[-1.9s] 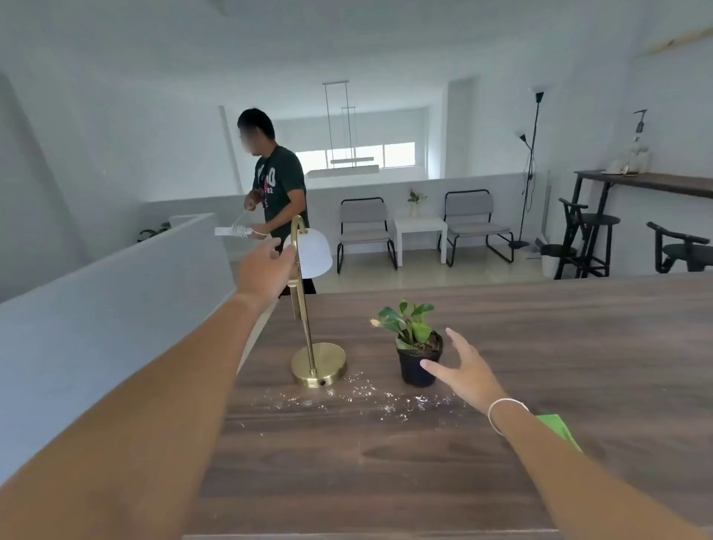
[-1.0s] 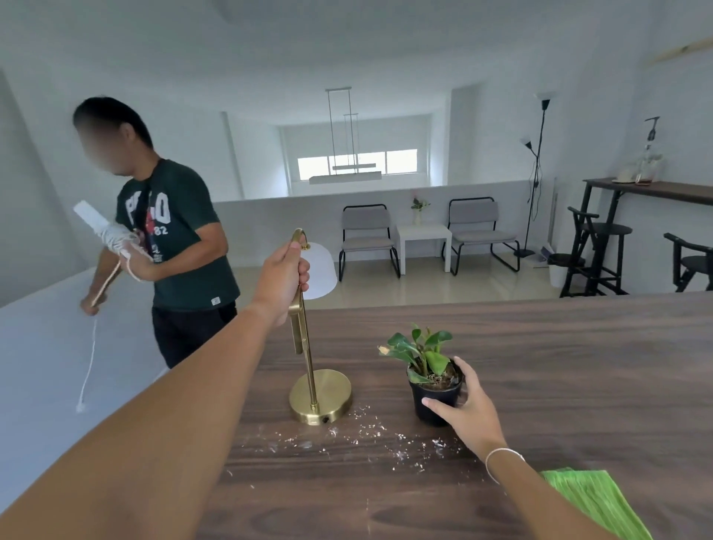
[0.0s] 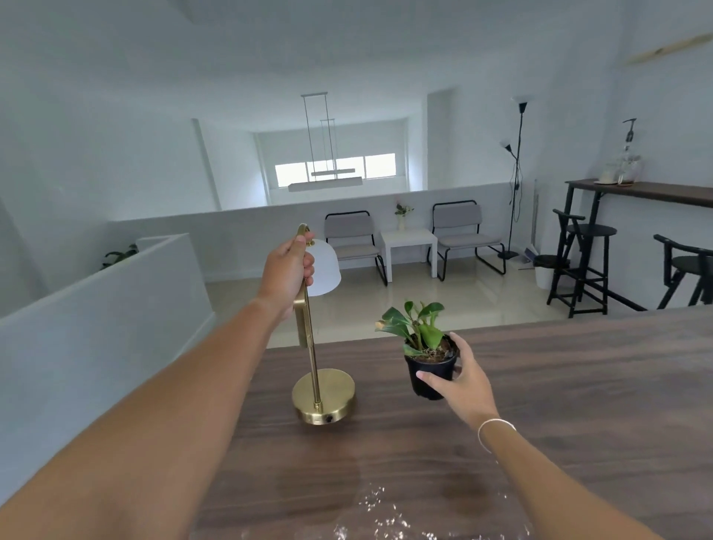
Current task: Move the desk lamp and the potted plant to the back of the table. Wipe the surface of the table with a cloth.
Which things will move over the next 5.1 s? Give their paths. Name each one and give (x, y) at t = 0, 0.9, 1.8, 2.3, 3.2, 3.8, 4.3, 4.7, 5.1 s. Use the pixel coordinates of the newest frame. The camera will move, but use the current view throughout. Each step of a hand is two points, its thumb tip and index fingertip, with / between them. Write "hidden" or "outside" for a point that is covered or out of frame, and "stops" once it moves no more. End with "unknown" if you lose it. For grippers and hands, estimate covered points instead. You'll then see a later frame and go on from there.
brass desk lamp: (309, 336) (336, 312) stops
small plant in black pot: (428, 356) (416, 337) stops
left hand: (301, 238)/(316, 235) (326, 237)/(338, 237) (317, 262)/(327, 264) (344, 445)/(345, 422) outside outside outside outside outside
right hand: (418, 375)/(447, 333) (408, 353)/(428, 321) (433, 364)/(467, 326) (506, 485)/(519, 433) outside (600, 529)/(579, 482) outside outside outside/(536, 526)

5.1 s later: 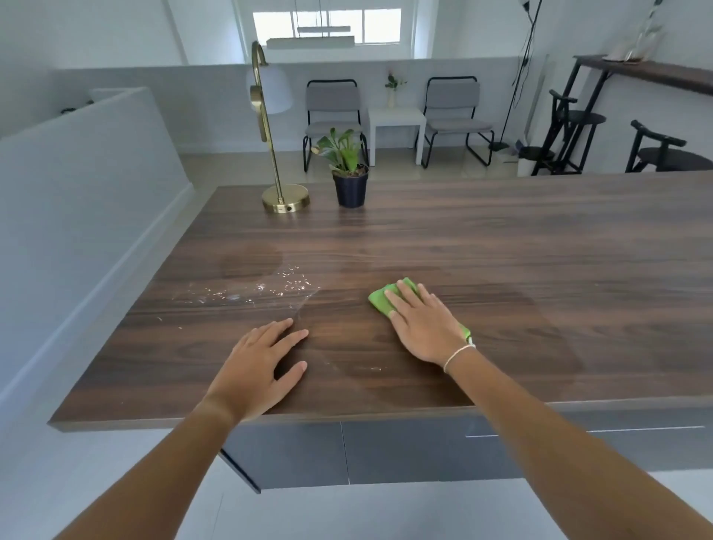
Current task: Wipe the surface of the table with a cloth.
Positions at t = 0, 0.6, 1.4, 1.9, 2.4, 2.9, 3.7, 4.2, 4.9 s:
green cloth: (417, 315) (312, 296) (291, 250) (258, 252) (207, 263) (197, 280) (188, 352) (248, 358) (324, 348)
left hand: (304, 362)/(307, 328) (165, 333)/(170, 309) (161, 326)/(170, 302) (166, 328)/(171, 304) (123, 348)/(126, 323) (99, 353)/(100, 330) (82, 419)/(75, 363) (101, 399)/(110, 355) (221, 339)/(228, 306)
right hand: (395, 310)/(392, 286) (293, 298)/(292, 281) (280, 249)/(271, 239) (248, 253)/(236, 243) (201, 262)/(189, 255) (187, 278)/(179, 267) (184, 350)/(178, 329) (237, 350)/(235, 325) (307, 339)/(311, 313)

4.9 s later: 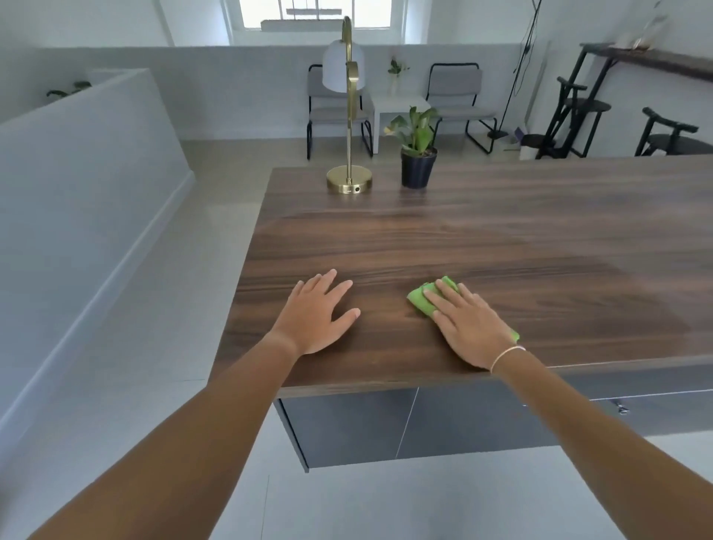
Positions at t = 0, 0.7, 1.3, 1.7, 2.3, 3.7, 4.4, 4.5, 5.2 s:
green cloth: (459, 315) (485, 312) (553, 316) (488, 271) (488, 230) (361, 292) (281, 332) (328, 332) (293, 294)
left hand: (355, 309)/(349, 279) (362, 309)/(356, 282) (363, 310)/(357, 283) (382, 271)/(369, 250) (377, 264)/(363, 246) (390, 288)/(363, 262) (317, 329)/(298, 292) (365, 334)/(345, 295) (325, 293)/(306, 264)
right hand: (435, 308)/(428, 285) (466, 310)/(446, 293) (530, 307)/(515, 285) (467, 269)/(454, 253) (468, 226)/(456, 217) (497, 266)/(487, 251) (491, 267)/(483, 253) stops

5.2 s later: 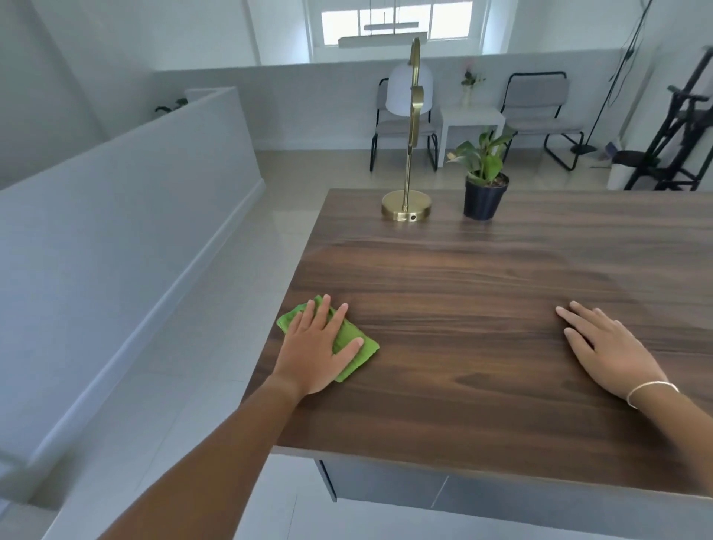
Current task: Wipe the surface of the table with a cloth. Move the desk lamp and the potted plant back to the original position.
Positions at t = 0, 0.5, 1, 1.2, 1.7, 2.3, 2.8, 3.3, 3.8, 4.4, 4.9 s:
green cloth: (326, 338) (335, 270) (322, 324) (316, 355) (405, 347) (437, 324) (428, 317) (580, 320) (603, 318) stops
left hand: (360, 341)/(346, 301) (365, 259)/(345, 240) (358, 319)/(336, 289) (355, 361)/(335, 318) (451, 361)/(439, 315) (471, 321)/(452, 282) (386, 318)/(373, 288) (412, 298)/(398, 273) (420, 245)/(405, 225) (401, 144)/(394, 140) (413, 44)/(431, 58)
right hand: (568, 332)/(558, 310) (566, 330)/(555, 304) (568, 328)/(558, 305) (565, 330)/(556, 307) (563, 329)/(557, 305) (566, 328)/(561, 303) (419, 321)/(414, 295) (577, 312)/(571, 290) (523, 236)/(530, 215) (471, 187)/(512, 163) (470, 186)/(510, 161)

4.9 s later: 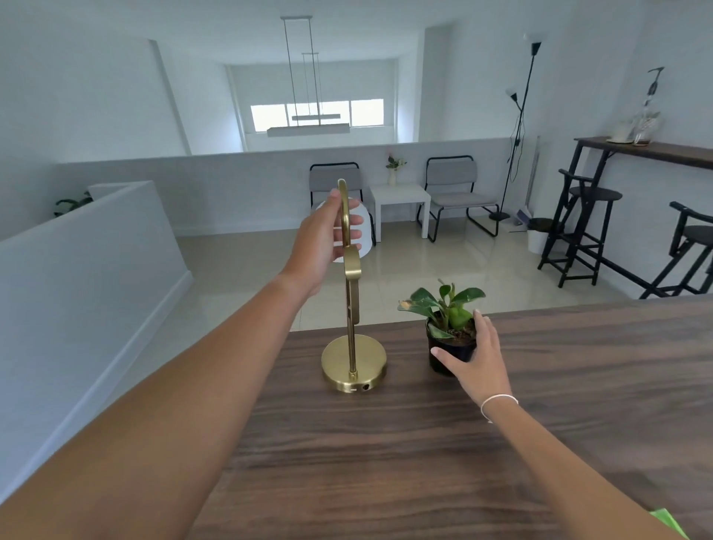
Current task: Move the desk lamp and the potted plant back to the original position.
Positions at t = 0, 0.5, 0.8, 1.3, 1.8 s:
brass desk lamp: (351, 303) (348, 298) (350, 318) (368, 465) (364, 525)
small plant in black pot: (450, 332) (446, 327) (455, 338) (498, 444) (512, 489)
left hand: (335, 193)/(362, 205) (336, 184)/(364, 190) (340, 196)/(369, 203) (343, 253)/(389, 266) (322, 289)/(379, 300)
right hand: (434, 348)/(476, 308) (430, 341)/(461, 312) (439, 353)/(471, 321) (491, 486)/(513, 414) outside/(530, 456)

